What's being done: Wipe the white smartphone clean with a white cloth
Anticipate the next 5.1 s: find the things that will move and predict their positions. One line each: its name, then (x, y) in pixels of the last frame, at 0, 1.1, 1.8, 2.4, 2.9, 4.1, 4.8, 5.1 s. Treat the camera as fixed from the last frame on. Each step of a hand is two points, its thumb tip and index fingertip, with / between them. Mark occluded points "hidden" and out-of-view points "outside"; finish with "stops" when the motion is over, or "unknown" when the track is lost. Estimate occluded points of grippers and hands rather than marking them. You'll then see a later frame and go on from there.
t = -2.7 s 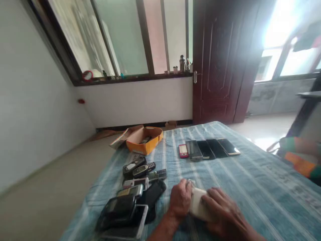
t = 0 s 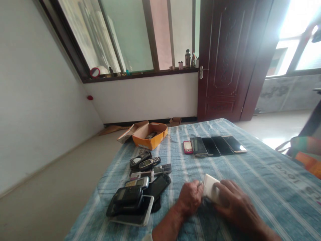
white smartphone: (216, 191) (214, 191) (209, 203) (209, 201) (209, 201) (210, 201) (216, 190) (214, 193)
small white cloth: (202, 186) (200, 183) (197, 180) (199, 180) (197, 178) (199, 180) (201, 194) (201, 191)
left hand: (202, 185)/(201, 195) (199, 182)/(201, 190) (197, 178)/(197, 188) (200, 179)/(199, 188) (198, 178)/(198, 186) (197, 182)/(200, 186) (200, 192)/(205, 196) (202, 180)/(205, 192)
right hand: (220, 200)/(214, 189) (217, 200)/(212, 189) (214, 214)/(206, 201) (215, 211)/(207, 199) (216, 210)/(208, 200) (215, 207)/(209, 199) (218, 201)/(215, 187) (216, 202)/(213, 190)

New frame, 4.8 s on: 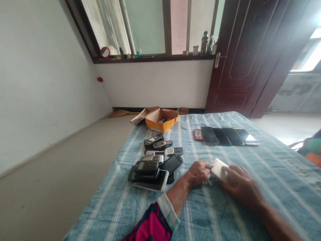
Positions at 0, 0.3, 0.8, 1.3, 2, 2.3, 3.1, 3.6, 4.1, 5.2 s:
white smartphone: (223, 172) (221, 174) (219, 175) (223, 173) (218, 179) (219, 181) (222, 182) (224, 183) (224, 184) (232, 188)
small white cloth: (209, 173) (209, 171) (209, 168) (212, 169) (209, 163) (212, 164) (222, 169) (219, 175) (219, 177) (222, 176)
left hand: (208, 172)/(212, 176) (212, 161)/(213, 172) (210, 166)/(214, 164) (212, 168)/(214, 168) (208, 163)/(212, 164) (213, 165)/(215, 165) (221, 175)/(226, 172) (218, 174)/(222, 171) (218, 176)/(221, 175) (222, 184)/(228, 180)
right hand: (224, 181)/(222, 169) (223, 182)/(220, 172) (220, 183)/(219, 172) (222, 183)/(222, 170) (219, 188)/(216, 178) (220, 189)/(216, 178) (219, 188)/(219, 182) (223, 190)/(219, 178) (223, 180)/(221, 176) (232, 171)/(224, 168)

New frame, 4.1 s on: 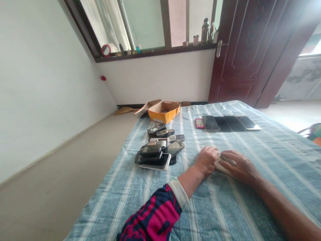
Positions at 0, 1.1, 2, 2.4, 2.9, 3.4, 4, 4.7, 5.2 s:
white smartphone: (222, 165) (230, 167) (220, 158) (219, 166) (219, 166) (218, 164) (216, 159) (215, 161) (213, 158)
small white cloth: (218, 159) (220, 158) (208, 154) (206, 152) (212, 152) (211, 161) (206, 160) (206, 156) (206, 153)
left hand: (217, 158)/(220, 157) (221, 164)/(226, 161) (203, 161)/(211, 157) (203, 158)/(210, 153) (211, 161)/(215, 159) (210, 173)/(216, 166) (204, 173)/(211, 167) (220, 179)/(210, 161) (205, 170)/(209, 156)
right hand: (221, 160)/(220, 158) (229, 152)/(223, 151) (219, 163)/(223, 157) (221, 160)/(220, 157) (223, 186)/(212, 155) (221, 182)/(212, 154) (211, 172)/(208, 152) (213, 154)/(210, 146) (216, 170)/(213, 148)

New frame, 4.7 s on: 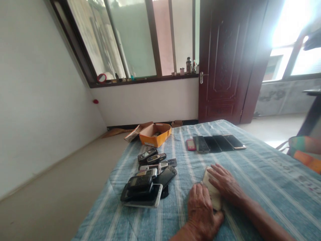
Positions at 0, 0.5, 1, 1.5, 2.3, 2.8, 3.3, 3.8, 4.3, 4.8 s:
white smartphone: (213, 188) (210, 185) (214, 184) (211, 184) stops
small white cloth: (202, 183) (202, 179) (211, 175) (196, 178) (195, 179) (198, 189) (197, 182) (197, 176) (196, 181) (202, 187)
left hand: (220, 212)/(208, 190) (203, 201)/(205, 183) (215, 200)/(214, 179) (205, 207)/(198, 180) (195, 187)/(200, 182) (194, 196)/(201, 192) unknown
right hand: (209, 180)/(206, 171) (215, 200)/(208, 172) (215, 195)/(210, 167) (216, 196)/(209, 170) (213, 194)/(210, 176) (213, 194)/(211, 176) (212, 194)/(211, 178) (211, 192)/(210, 177) (211, 192)/(211, 180) (211, 191)/(211, 180)

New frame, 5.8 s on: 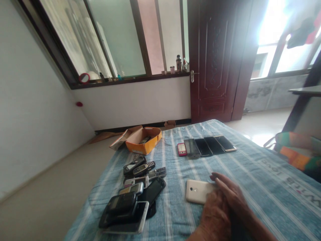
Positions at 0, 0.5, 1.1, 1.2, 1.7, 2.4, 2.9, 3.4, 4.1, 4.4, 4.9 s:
white smartphone: (203, 192) (207, 194) (207, 193) (206, 193) (209, 194) (207, 193) stops
small white cloth: (200, 191) (205, 188) (211, 181) (218, 182) (200, 183) (221, 200) (211, 200) (214, 200) (214, 189) (214, 188) (197, 191)
left hand: (228, 214)/(228, 191) (204, 207)/(209, 191) (212, 190)/(215, 182) (220, 193)/(223, 185) (199, 196)/(203, 185) (222, 223)/(225, 206) (215, 221)/(218, 209) (215, 216)/(225, 207) (222, 208)/(222, 206) (221, 207)/(220, 205) (198, 197)/(198, 198)
right hand: (217, 178)/(212, 175) (214, 180)/(210, 179) (217, 174)/(213, 174) (220, 173)/(216, 173) (221, 174)/(216, 173) (222, 173)/(217, 174) (217, 177)/(213, 179) (215, 182)/(210, 180) stops

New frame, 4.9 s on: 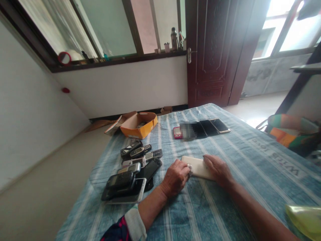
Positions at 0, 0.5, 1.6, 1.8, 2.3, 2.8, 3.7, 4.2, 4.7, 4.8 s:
small white cloth: (189, 169) (206, 165) (202, 173) (195, 168) (210, 163) (195, 167) (190, 163) (193, 157) (195, 153) (191, 153)
left hand: (190, 173)/(190, 174) (210, 177)/(207, 178) (201, 173)/(200, 173) (195, 170)/(194, 171) (210, 172)/(208, 174) (194, 169)/(193, 170) (190, 164)/(191, 163) (210, 159)/(211, 159) (195, 154)/(194, 156) (192, 153)/(191, 155)
right hand: (206, 159)/(201, 159) (207, 158)/(203, 160) (210, 156)/(208, 159) (210, 156)/(208, 158) (210, 155)/(208, 159) (210, 155)/(208, 158) (203, 163)/(202, 154) (207, 158)/(205, 149) (203, 164)/(202, 152) (202, 166)/(201, 153)

